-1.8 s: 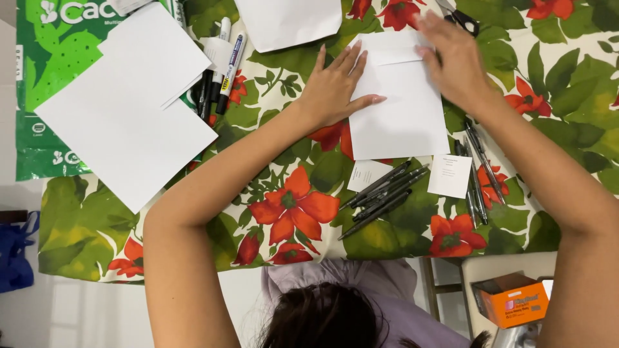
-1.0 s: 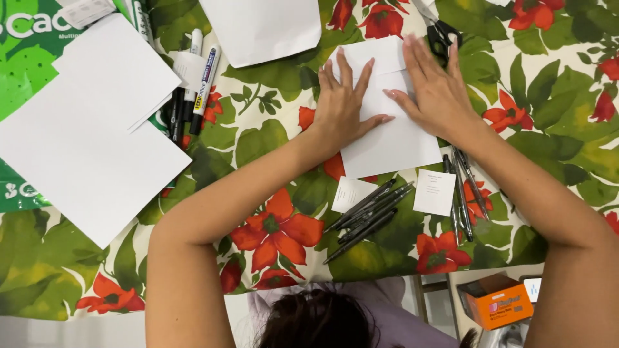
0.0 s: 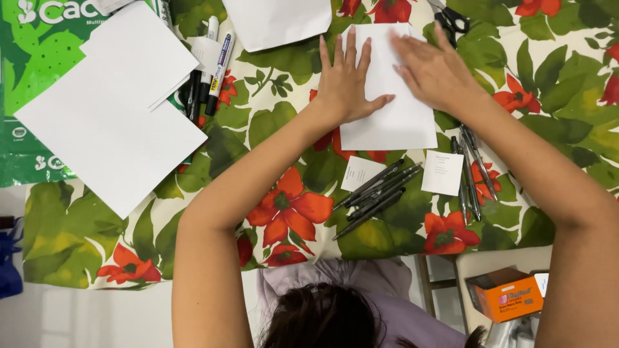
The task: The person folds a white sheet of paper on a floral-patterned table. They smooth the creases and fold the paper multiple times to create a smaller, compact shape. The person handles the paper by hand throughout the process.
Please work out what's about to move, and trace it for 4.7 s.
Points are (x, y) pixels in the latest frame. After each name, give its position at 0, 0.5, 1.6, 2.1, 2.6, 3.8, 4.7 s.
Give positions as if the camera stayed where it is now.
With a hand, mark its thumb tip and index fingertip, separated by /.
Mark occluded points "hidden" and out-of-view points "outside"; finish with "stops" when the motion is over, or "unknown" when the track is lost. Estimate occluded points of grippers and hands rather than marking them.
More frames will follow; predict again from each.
folded white paper bag: (388, 89) (386, 89) (390, 92) (399, 80) (455, 30) (481, 58) (465, 54)
left hand: (393, 97)/(369, 40) (394, 98)/(370, 38) (353, 51)/(346, 59) (373, 56)/(366, 35) (406, 9)/outside (427, 40)/(423, 34) (416, 18)/(407, 17)
right hand: (393, 70)/(384, 36) (414, 60)/(412, 39) (414, 50)/(409, 49) (431, 27)/(434, 18) (527, 8)/(548, 1) outside/(601, 41) (565, 63)/(575, 37)

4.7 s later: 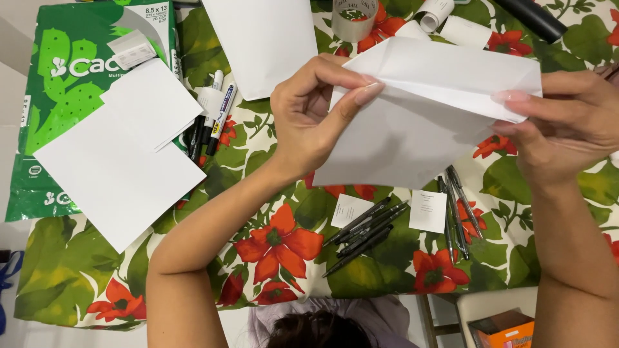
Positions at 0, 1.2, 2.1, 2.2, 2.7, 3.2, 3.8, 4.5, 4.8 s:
folded white paper bag: (421, 112) (409, 114) (394, 113) (393, 114) (393, 116) (394, 113) (389, 133) (386, 128) (381, 126)
left hand: (371, 89)/(363, 88) (375, 86)/(365, 85) (361, 70)/(328, 68) (360, 68)/(326, 66) (359, 65)/(323, 64) (360, 68)/(329, 68) (341, 119)/(338, 92) (354, 139)/(346, 105) (358, 140)/(347, 103)
right hand: (509, 119)/(515, 98) (485, 80)/(502, 81) (455, 65)/(473, 71) (454, 65)/(474, 69) (441, 69)/(485, 48) (439, 72)/(476, 52) (383, 86)/(397, 65) (373, 86)/(389, 69) (375, 105)/(353, 97)

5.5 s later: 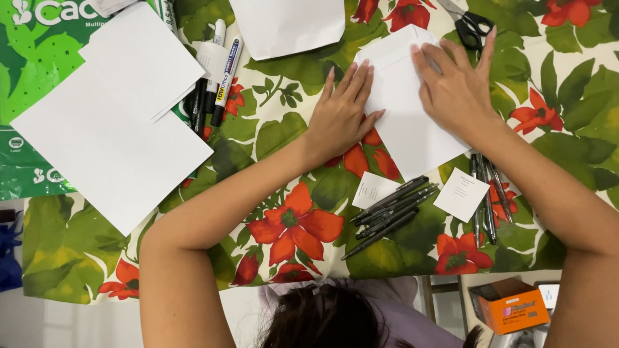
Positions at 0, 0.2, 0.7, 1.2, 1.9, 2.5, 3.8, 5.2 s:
folded white paper bag: (418, 101) (417, 101) (420, 102) (418, 102) (403, 105) (413, 108) (421, 87) (425, 135)
left hand: (383, 111)/(373, 70) (381, 111)/(370, 72) (380, 112)/(369, 73) (380, 113)/(369, 74) (376, 59)/(359, 10) (396, 40)/(400, 42) (386, 33)/(385, 45) (430, 84)/(435, 92)
right hand: (425, 81)/(411, 51) (427, 79)/(418, 50) (439, 67)/(425, 44) (439, 63)/(423, 30) (451, 59)/(456, 28) (494, 39)/(510, 18) (520, 20)/(516, 33) (457, 99)/(463, 82)

